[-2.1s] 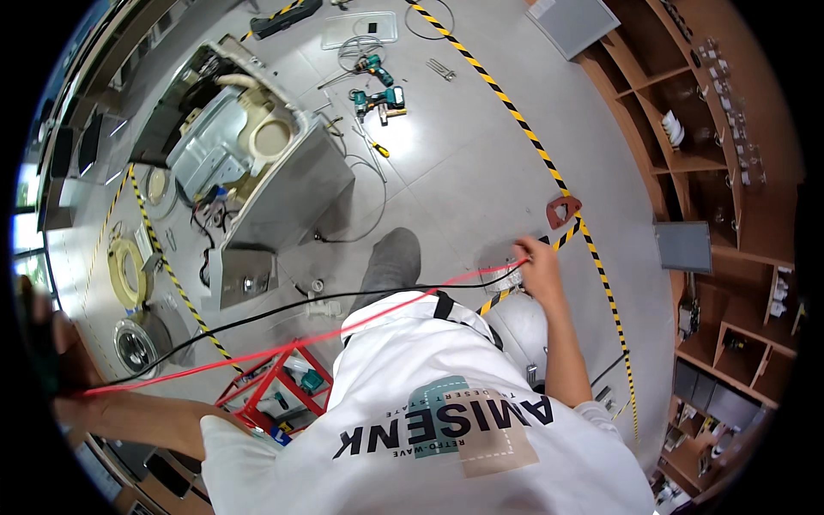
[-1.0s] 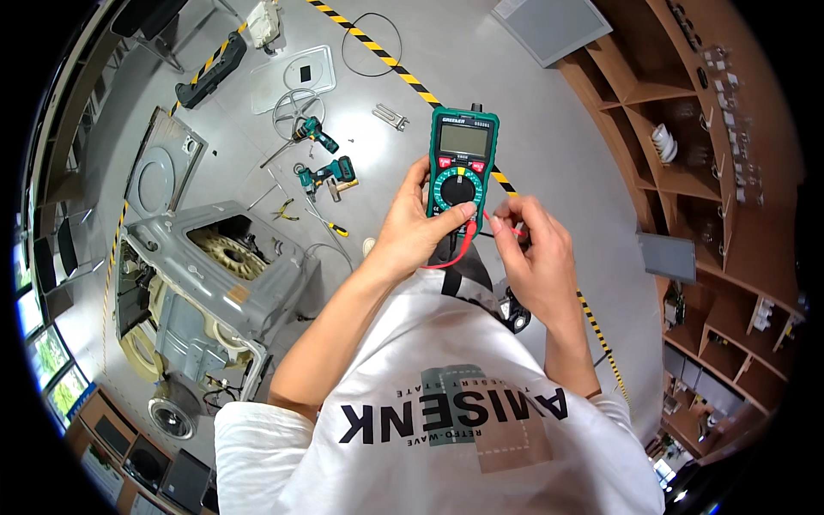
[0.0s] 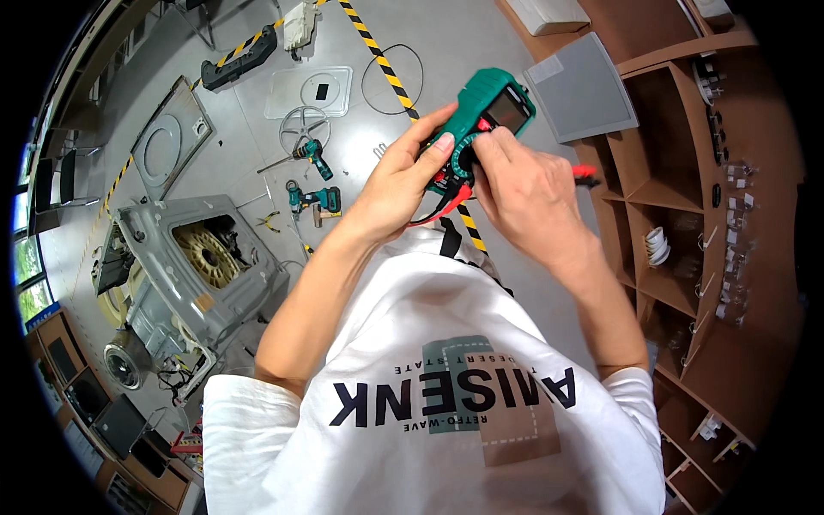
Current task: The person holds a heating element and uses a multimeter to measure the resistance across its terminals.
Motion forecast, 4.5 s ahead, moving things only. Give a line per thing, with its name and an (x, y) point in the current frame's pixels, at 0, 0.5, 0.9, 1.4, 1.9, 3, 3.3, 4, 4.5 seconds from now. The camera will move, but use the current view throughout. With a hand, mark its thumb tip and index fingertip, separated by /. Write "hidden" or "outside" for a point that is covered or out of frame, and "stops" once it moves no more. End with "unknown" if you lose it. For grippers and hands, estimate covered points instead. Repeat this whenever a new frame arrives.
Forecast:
green digital multimeter: (482, 129) (469, 158) (474, 168) (481, 182) (474, 178) (475, 176) (475, 175) (467, 167) hidden
red and black test probes: (577, 174) (586, 149) (589, 178) (586, 212) (580, 209) (576, 196) (574, 192) (564, 186) (553, 190)
left hand: (449, 136)/(458, 112) (450, 133)/(480, 138) (447, 145)/(477, 146) (444, 167)/(473, 156) (433, 170)/(458, 153) unknown
right hand: (487, 169)/(493, 160) (501, 176)/(491, 156) (495, 190)/(498, 173) (499, 212)/(508, 192) (482, 209)/(491, 189) (485, 203)/(492, 192) (481, 199)/(488, 187) (468, 189)/(478, 177) (462, 188)/(474, 177)

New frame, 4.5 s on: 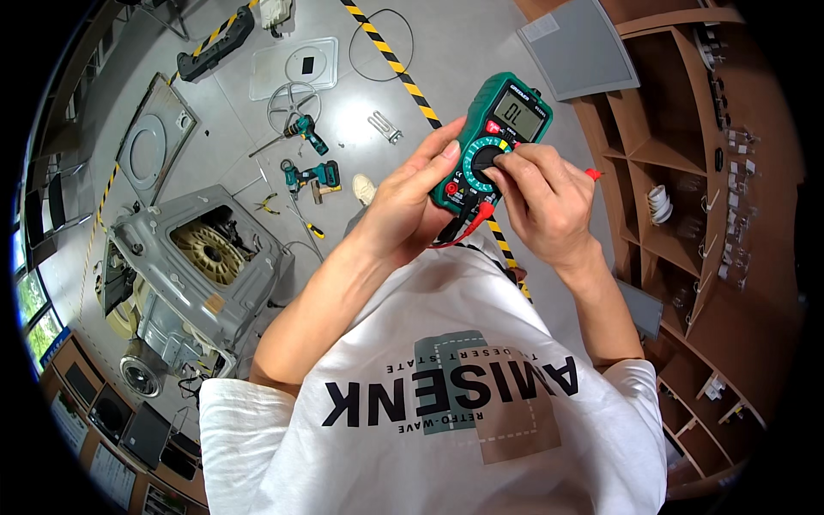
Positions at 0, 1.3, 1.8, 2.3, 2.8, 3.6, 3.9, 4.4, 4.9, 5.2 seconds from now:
red and black test probes: (590, 175) (498, 137) (460, 142) (451, 133) (450, 140) (425, 129) (406, 118) (397, 130) stops
metal heating element: (385, 126) (385, 126) (385, 126) (385, 126) (387, 128) (369, 133) (362, 138) (356, 138) (351, 139) (349, 137)
right hand: (493, 171)/(507, 160) (497, 140)/(500, 136) (450, 136)/(454, 144) (442, 119)/(446, 134) (449, 122)/(443, 138) (426, 116)/(419, 127) (409, 99)/(394, 113) (398, 130)/(390, 123) stops

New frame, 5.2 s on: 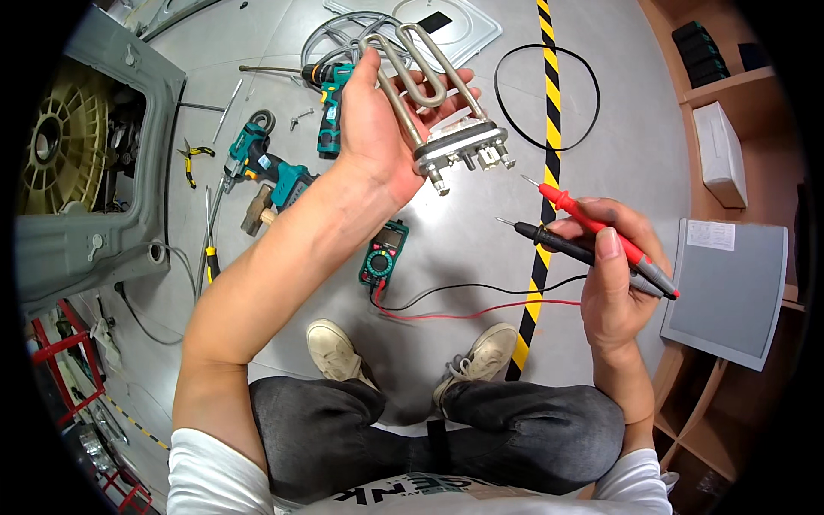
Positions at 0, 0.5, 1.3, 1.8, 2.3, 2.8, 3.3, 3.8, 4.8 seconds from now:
red and black test probes: (596, 243) (602, 237) (590, 220) (606, 194) (606, 189) (604, 186) (598, 197) (596, 189) (577, 196)
metal heating element: (435, 107) (450, 113) (457, 106) (496, 153) (490, 164) (492, 166) (495, 164) (495, 151) (451, 94)
left hand: (375, 56)/(444, 64) (386, 57)/(457, 66) (404, 58)/(468, 63) (419, 47)/(484, 55) (421, 44)/(483, 54) (418, 43)/(481, 56) (426, 46)/(488, 52) (433, 52)/(483, 56) (392, 59)/(448, 58)
right hand: (602, 233)/(586, 203) (607, 226)/(588, 194) (602, 193)/(567, 171) (625, 188)/(586, 155) (631, 187)/(594, 153) (637, 184)/(597, 146) (661, 205)/(620, 169) (627, 181)/(582, 146) (602, 167)/(555, 145)

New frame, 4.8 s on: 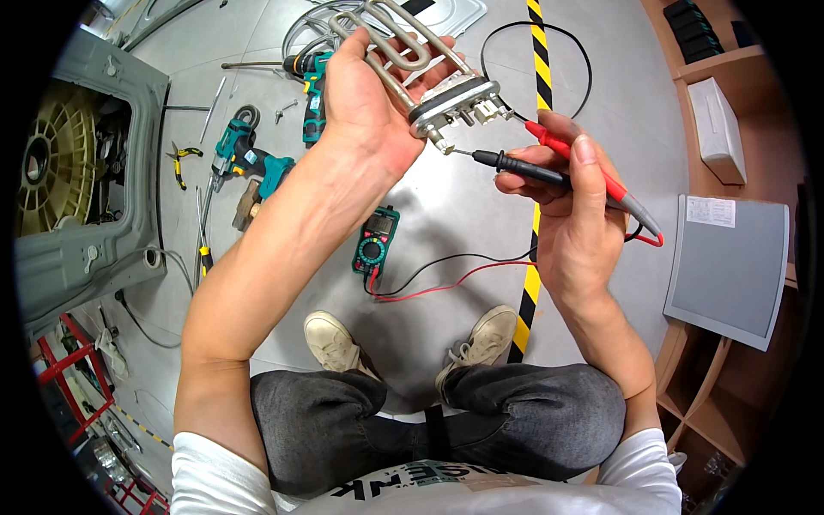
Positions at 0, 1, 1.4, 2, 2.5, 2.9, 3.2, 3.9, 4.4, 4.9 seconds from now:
red and black test probes: (566, 170) (470, 257) (408, 242) (387, 252) (379, 261) (427, 200) (534, 245) (380, 262) (529, 268) (471, 249)
metal heating element: (425, 71) (448, 167) (449, 171) (445, 172) (445, 172) (445, 172) (445, 172) (445, 172) (445, 172) (447, 178)
left hand: (364, 41)/(423, 35) (448, 145)/(454, 159) (453, 143)/(443, 157) (365, 257)/(356, 249) (367, 264)/(362, 252) (351, 227)/(346, 218) (413, 175)/(403, 172) (398, 216)/(396, 211) (428, 163)/(418, 159) (454, 146)/(436, 148)
right hand: (591, 138)/(541, 117) (461, 262)/(460, 262) (394, 248)/(397, 247) (383, 257)/(386, 246) (388, 256)/(377, 251) (421, 215)/(425, 224) (549, 245)/(538, 248) (385, 259)/(374, 255) (539, 258)/(522, 259) (494, 243)/(474, 238)

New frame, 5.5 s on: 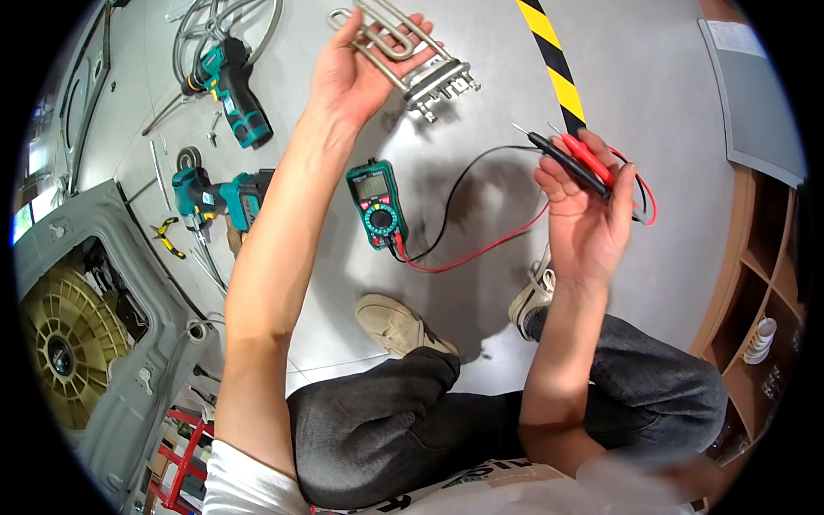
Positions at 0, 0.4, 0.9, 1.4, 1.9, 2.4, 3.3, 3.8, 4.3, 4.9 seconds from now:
red and black test probes: (579, 162) (599, 170) (593, 152) (593, 150) (594, 148) (596, 138) (580, 109) (578, 85) (579, 65) (579, 54)
metal heating element: (409, 54) outside (370, 8) (374, 12) (375, 11) (377, 23) (420, 40) (422, 60) (434, 50) (410, 37)
left hand: (341, 18)/(395, 11) outside outside outside outside outside outside outside outside outside
right hand: (630, 166)/(582, 133) (665, 165)/(599, 96) (650, 138)/(588, 77) unknown

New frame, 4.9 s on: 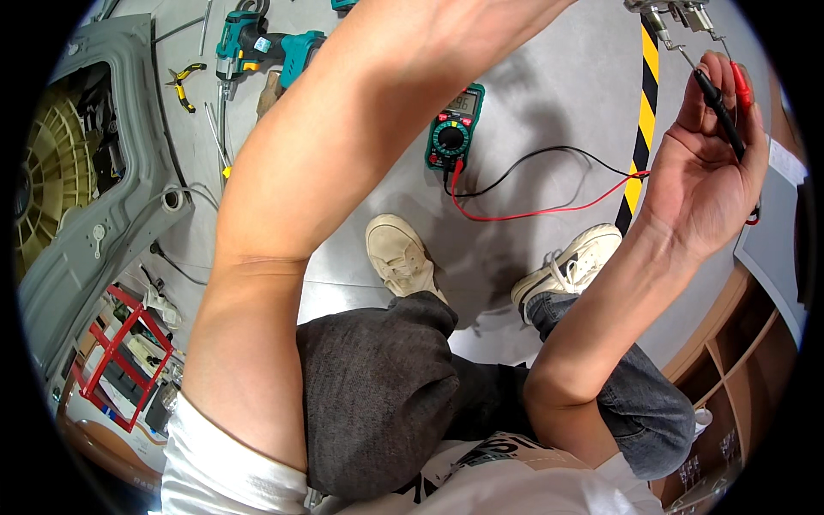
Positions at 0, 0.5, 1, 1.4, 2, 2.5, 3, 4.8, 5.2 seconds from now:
red and black test probes: (730, 103) (729, 103) (695, 143) (615, 153) (605, 130) (633, 190) (490, 261) (461, 228) (453, 216)
metal heating element: (672, 13) (675, 19) outside (512, 27) (537, 32) (528, 27) stops
right hand: (755, 116)/(728, 66) (756, 116)/(731, 68) (724, 151)/(703, 121) (618, 129)/(605, 125) (591, 120)/(583, 124) (623, 197)/(643, 190) (495, 298)/(505, 258) (458, 272)/(465, 239) (462, 235)/(452, 211)

